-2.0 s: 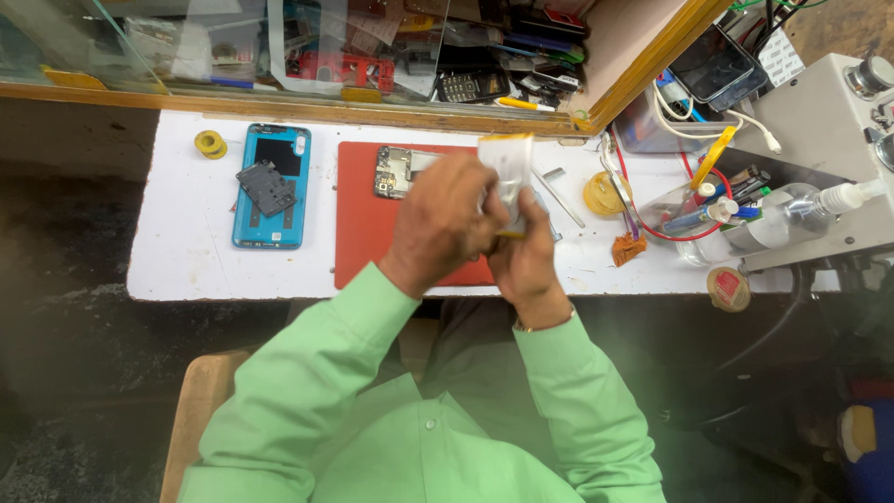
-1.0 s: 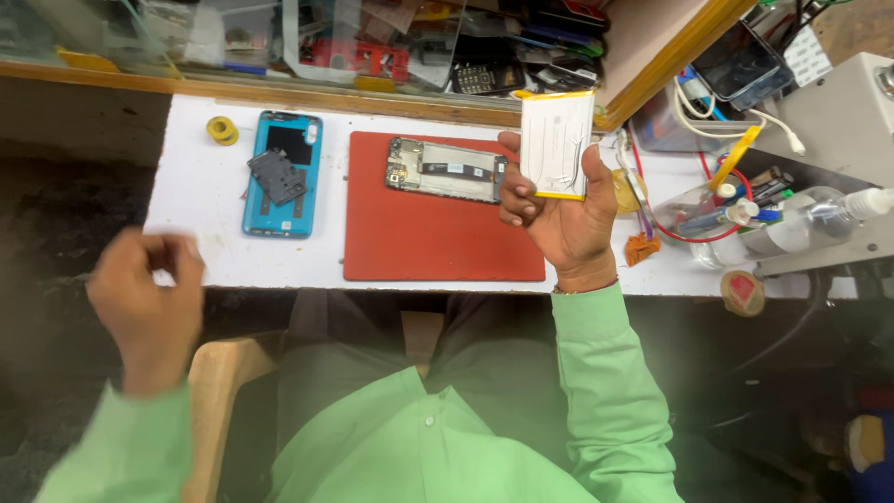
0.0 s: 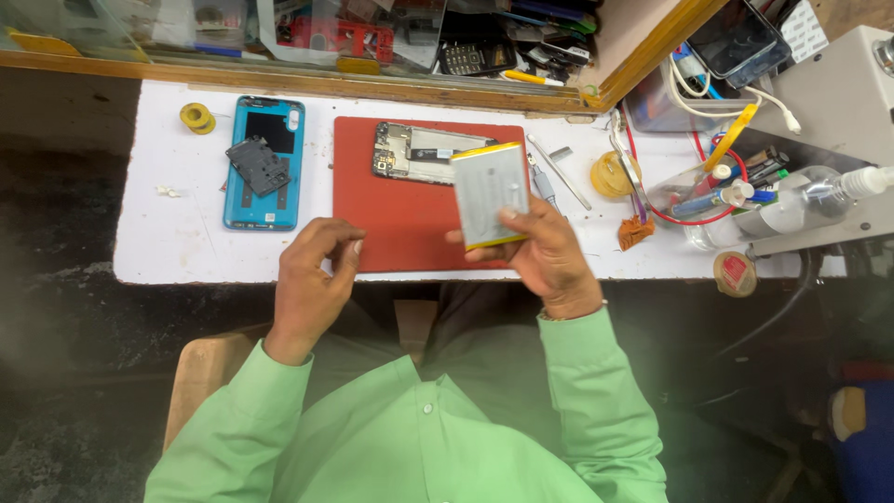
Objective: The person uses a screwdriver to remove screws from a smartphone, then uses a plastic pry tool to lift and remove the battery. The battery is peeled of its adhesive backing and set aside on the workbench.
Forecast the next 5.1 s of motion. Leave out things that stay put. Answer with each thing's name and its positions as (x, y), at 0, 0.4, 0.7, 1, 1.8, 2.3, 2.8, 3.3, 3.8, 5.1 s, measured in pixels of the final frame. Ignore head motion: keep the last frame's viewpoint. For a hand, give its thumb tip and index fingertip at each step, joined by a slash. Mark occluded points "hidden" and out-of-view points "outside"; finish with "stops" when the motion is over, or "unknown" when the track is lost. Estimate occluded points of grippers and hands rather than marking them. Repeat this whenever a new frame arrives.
silver phone battery with yellow edges: (492, 194) (508, 243) (436, 253) (449, 225) (471, 216) (617, 167) (580, 146) (570, 164) (565, 161) (468, 190)
opened smartphone chassis: (430, 154) (430, 154) (430, 154) (430, 154) (430, 154) (430, 154) (439, 157) (434, 173) (435, 177) (420, 174)
left hand: (356, 243)/(357, 235) (414, 265)/(407, 232) (423, 246)/(423, 240) (438, 238)/(435, 218) (451, 223)/(443, 194) (384, 219)/(378, 202) (397, 189)/(381, 115) (392, 215)/(375, 148) (389, 217)/(373, 162) (450, 205)/(458, 190)
right hand: (511, 208)/(483, 185) (532, 237)/(506, 241) (454, 261)/(443, 257) (461, 246)/(462, 227) (474, 232)/(485, 219) (621, 175)/(631, 161) (571, 169)/(585, 149) (554, 192)/(573, 165) (550, 190)/(585, 129) (467, 199)/(466, 182)

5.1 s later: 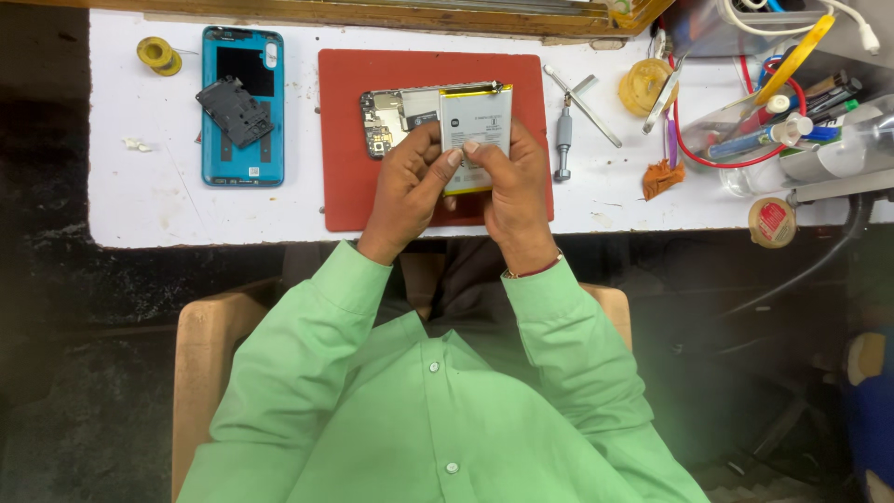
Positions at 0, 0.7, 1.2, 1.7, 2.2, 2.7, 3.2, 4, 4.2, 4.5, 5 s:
silver phone battery with yellow edges: (475, 134) (476, 133) (475, 132) (475, 131) (470, 133) (462, 139) (454, 148) (449, 157) (448, 156) (458, 156) (455, 163)
left hand: (455, 152)/(464, 134) (455, 147)/(464, 128) (455, 145)/(464, 129) (456, 146)/(464, 128) (450, 153)/(459, 132) (447, 164)/(452, 142) (437, 173)/(440, 151) (433, 183)/(432, 161) (432, 182)/(433, 160) (424, 188)/(429, 178) (423, 191)/(426, 189)
right hand: (474, 145)/(472, 125) (471, 139)/(474, 125) (468, 137)/(473, 125) (466, 137)/(472, 123) (464, 137)/(463, 127) (459, 142)/(458, 134) (450, 151)/(450, 140) (447, 160)/(446, 147) (446, 159)/(445, 147) (458, 157)/(456, 142) (462, 164)/(456, 140)

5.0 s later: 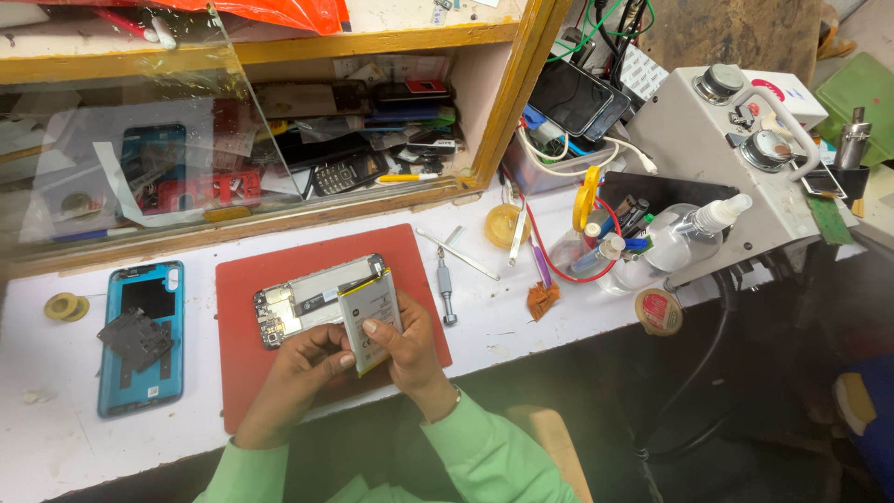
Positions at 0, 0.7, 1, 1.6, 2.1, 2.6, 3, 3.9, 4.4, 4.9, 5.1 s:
silver phone battery with yellow edges: (372, 320) (366, 322) (360, 325) (360, 323) (355, 327) (361, 325) (360, 328) (398, 309) (382, 320) (468, 302) (515, 265)
left hand: (349, 353)/(353, 349) (348, 357)/(353, 347) (347, 356)/(356, 338) (345, 352)/(351, 339) (346, 350)/(348, 342) (347, 349)/(353, 338) (358, 351)/(352, 339) (420, 344)/(410, 326) (415, 336)/(397, 335) (306, 394)/(299, 393) (260, 434)/(256, 437)
right hand: (372, 323)/(365, 302) (363, 328)/(355, 306) (360, 330)/(351, 308) (361, 327)/(351, 306) (357, 328)/(349, 307) (370, 321)/(358, 304) (367, 326)/(359, 299) (458, 278)/(358, 272) (445, 290)/(346, 286) (484, 293)/(480, 271) (522, 256)/(525, 232)

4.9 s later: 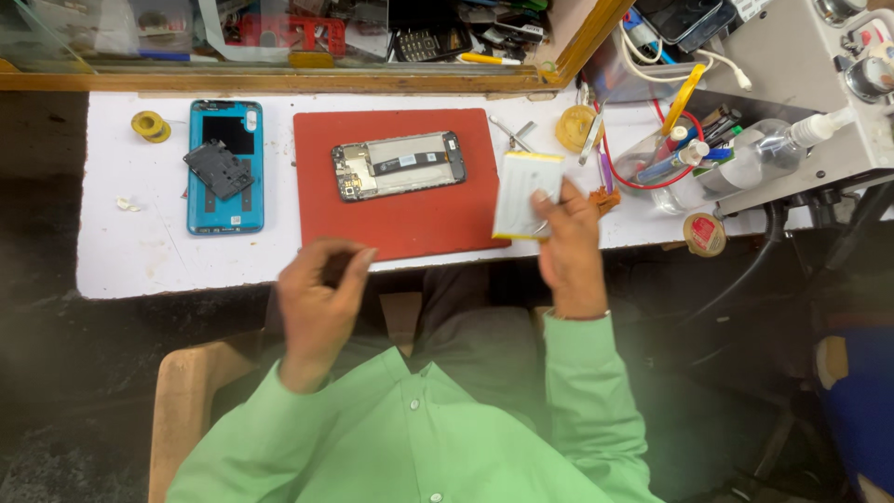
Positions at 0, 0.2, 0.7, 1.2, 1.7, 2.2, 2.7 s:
silver phone battery with yellow edges: (528, 196) (575, 170) (539, 166) stops
opened smartphone chassis: (398, 165) (398, 165) (398, 165) (402, 173) (371, 176) stops
left hand: (370, 252)/(363, 250) (322, 281)/(318, 283) (319, 288)/(313, 288) (256, 292)/(246, 288) (304, 313)/(296, 310) (302, 411)/(270, 381) (312, 391)/(269, 357)
right hand: (536, 195)/(534, 174) (576, 168)/(584, 145) (514, 174)/(540, 125) (420, 208)/(434, 130) (384, 203)/(423, 162) (517, 306)/(525, 295) (685, 286)/(685, 276)

